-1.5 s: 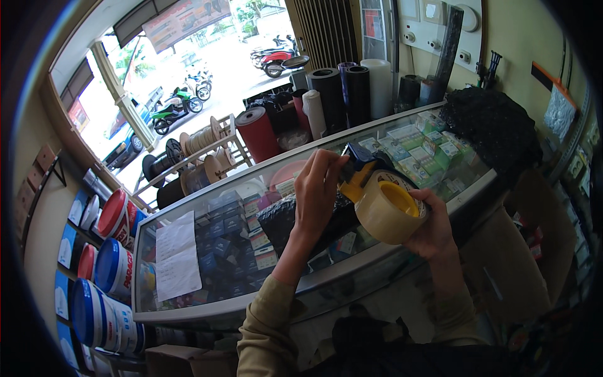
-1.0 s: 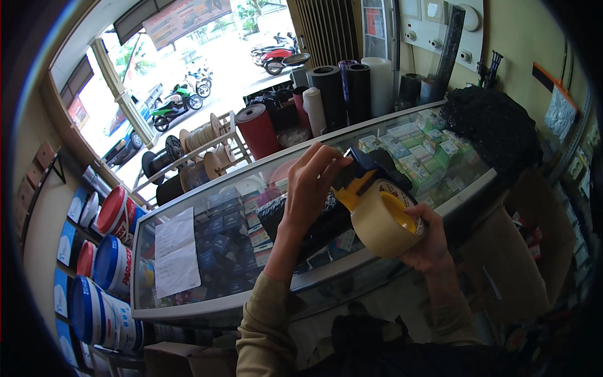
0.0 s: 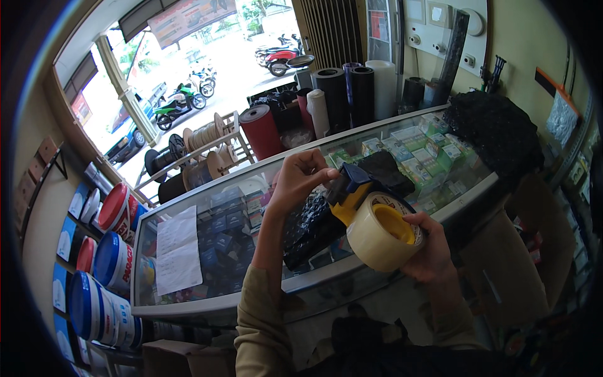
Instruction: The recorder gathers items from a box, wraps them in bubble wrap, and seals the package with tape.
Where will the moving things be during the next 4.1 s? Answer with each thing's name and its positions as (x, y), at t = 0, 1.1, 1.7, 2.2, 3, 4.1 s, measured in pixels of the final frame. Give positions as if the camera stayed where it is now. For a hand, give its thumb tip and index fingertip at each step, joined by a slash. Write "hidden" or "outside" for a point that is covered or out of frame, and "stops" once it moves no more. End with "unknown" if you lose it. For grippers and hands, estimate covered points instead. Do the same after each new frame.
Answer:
blue and yellow tape dispenser with tape roll: (376, 219) (415, 189) (369, 184) (361, 203) (364, 204) (371, 215)
black plastic-wrapped package: (330, 213) (327, 205) (316, 213) (319, 213) (327, 212) (331, 212)
left hand: (336, 170)/(326, 172) (358, 224)/(353, 202) (356, 224)/(346, 204) (353, 224)/(323, 200) (347, 236)/(320, 189) (352, 232)/(337, 194)
right hand: (407, 213)/(377, 213) (446, 190)/(423, 186) (380, 177)/(380, 155) (370, 207)/(372, 179) (373, 212)/(377, 181) (376, 228)/(383, 192)

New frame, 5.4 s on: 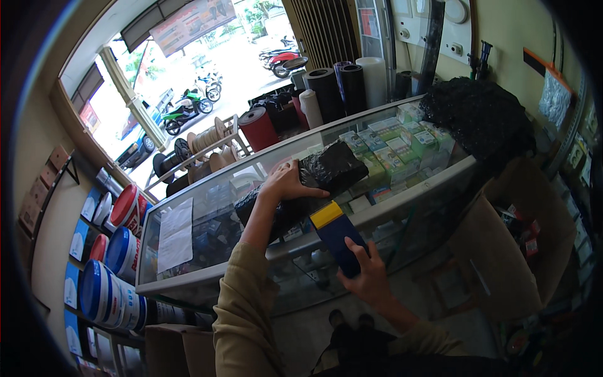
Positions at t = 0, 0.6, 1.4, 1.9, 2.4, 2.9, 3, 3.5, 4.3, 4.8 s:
blue and yellow tape dispenser with tape roll: (339, 238) (367, 265) (372, 302) (375, 304) (367, 281) (408, 298) (441, 263) (412, 151) (413, 157) (413, 157)
black plastic-wrapped package: (303, 188) (330, 203) (331, 207) (330, 207) (333, 210) (337, 206) (335, 206) (334, 208) (331, 208) (326, 190)
left hand: (324, 197)/(294, 162) (349, 219)/(324, 175) (367, 218)/(328, 172) (366, 210)/(329, 171) (369, 211)/(333, 171) (372, 214)/(334, 172) (370, 215)/(331, 172) (337, 248)/(337, 189) (328, 247)/(338, 189) (311, 207)/(325, 171)
right hand: (340, 272)/(347, 239) (363, 298)/(377, 269) (364, 322)/(377, 314) (366, 324)/(380, 313) (360, 302)/(371, 284) (414, 287)/(417, 281) (447, 259)/(448, 249) (402, 165)/(412, 153) (348, 253)/(349, 249) (336, 227)/(340, 223)

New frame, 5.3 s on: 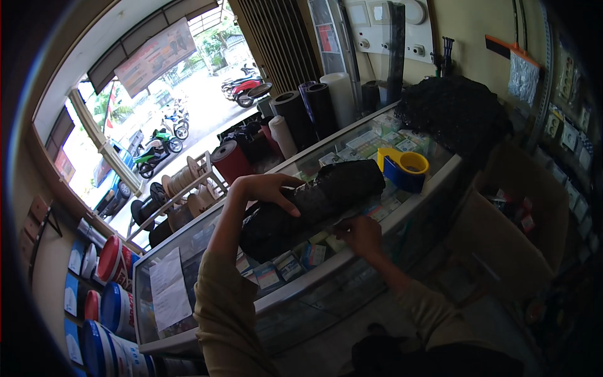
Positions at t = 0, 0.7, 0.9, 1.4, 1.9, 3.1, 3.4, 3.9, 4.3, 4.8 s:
black plastic-wrapped package: (314, 205) (311, 202) (305, 201) (306, 196) (318, 208) (286, 234) stops
left hand: (295, 218)/(305, 191) (290, 212)/(300, 166) (313, 207)/(298, 157) (315, 208)/(298, 170) (295, 206)/(316, 178) (297, 269)/(289, 275) (298, 273)/(288, 276) (304, 281)/(295, 279) (309, 294)/(306, 280) (307, 294)/(301, 271)
right hand: (334, 231)/(338, 228) (315, 217)/(315, 220) (312, 212)/(312, 213) (333, 225)/(349, 212) (336, 217)/(335, 166) (316, 262)/(331, 242) (320, 260)/(335, 254) (326, 265)/(336, 259) (326, 266)/(335, 252) (330, 274)/(329, 265)

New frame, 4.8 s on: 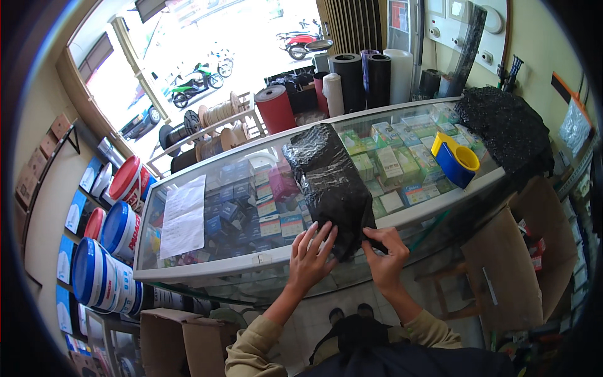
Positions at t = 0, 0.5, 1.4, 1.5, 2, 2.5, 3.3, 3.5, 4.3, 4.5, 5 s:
black plastic-wrapped package: (331, 185) (329, 179) (332, 177) (332, 178) (329, 179) (335, 192) (332, 185) (331, 178) (328, 158) (333, 168) (348, 177)
left hand: (330, 255)/(335, 229) (340, 244)/(359, 222) (339, 246)/(358, 230) (342, 248)/(357, 234) (340, 239)/(349, 231) (336, 227)/(341, 217) (323, 167)/(320, 163) (317, 155)/(317, 155) (321, 162)/(305, 148) (317, 142)/(306, 134) (360, 169)/(331, 133)
right hand: (364, 240)/(367, 231) (361, 240)/(369, 230) (369, 232)/(373, 225) (364, 230)/(367, 222) (368, 235)/(365, 223) (358, 219)/(358, 214) (338, 188)/(341, 155) (347, 207)/(331, 153) (341, 190)/(333, 135) (325, 192)/(344, 144) (362, 185)/(353, 147)

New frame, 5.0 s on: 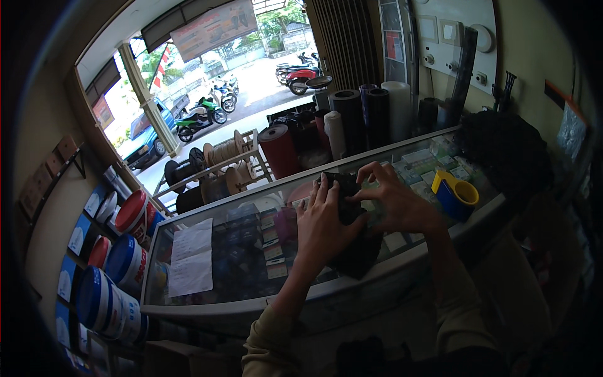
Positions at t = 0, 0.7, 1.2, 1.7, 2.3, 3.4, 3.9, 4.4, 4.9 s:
blue and yellow tape dispenser with tape roll: (455, 194) (455, 194) (455, 194) (455, 194) (455, 194) (453, 176) (376, 163) (354, 184) (359, 195)
left hand: (362, 219)/(333, 184) (354, 223)/(352, 196) (348, 217)/(348, 205) (348, 196)/(331, 174) (351, 207)/(331, 183) (357, 212)/(328, 183) (364, 212)/(317, 177) (366, 210)/(311, 180) (367, 217)/(316, 187)
right hand: (364, 235)/(355, 198) (363, 215)/(355, 198) (358, 216)/(358, 205) (359, 214)/(359, 204) (362, 218)/(364, 202) (470, 179)/(468, 164) (394, 155)/(395, 136) (360, 179)/(360, 153) (350, 194)/(368, 166)

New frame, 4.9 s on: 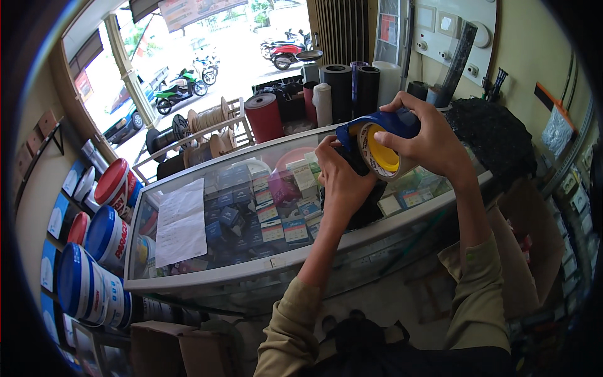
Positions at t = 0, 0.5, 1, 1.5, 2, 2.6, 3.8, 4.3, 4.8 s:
blue and yellow tape dispenser with tape roll: (381, 141) (376, 143) (377, 145) (377, 147) (380, 148) (382, 154) (389, 174) (389, 181) (387, 181)
black plastic-wrapped package: (358, 190) (354, 184) (352, 186) (351, 188) (351, 187) (348, 188) (347, 188) (341, 186) (346, 184)
left hand: (377, 170)/(329, 138) (368, 191)/(328, 133) (362, 184)/(329, 135) (359, 182)/(336, 142) (357, 183)/(339, 144) (357, 181)/(339, 143) (360, 180)/(342, 137) (362, 133)/(358, 134) (358, 137)/(353, 143)
right hand: (376, 137)/(388, 116) (375, 142)/(385, 121) (380, 145)/(389, 124) (378, 149)/(389, 126) (378, 155)/(392, 130) (379, 165)/(395, 139) (387, 206)/(407, 177) (388, 216)/(408, 184) (383, 217)/(398, 184)

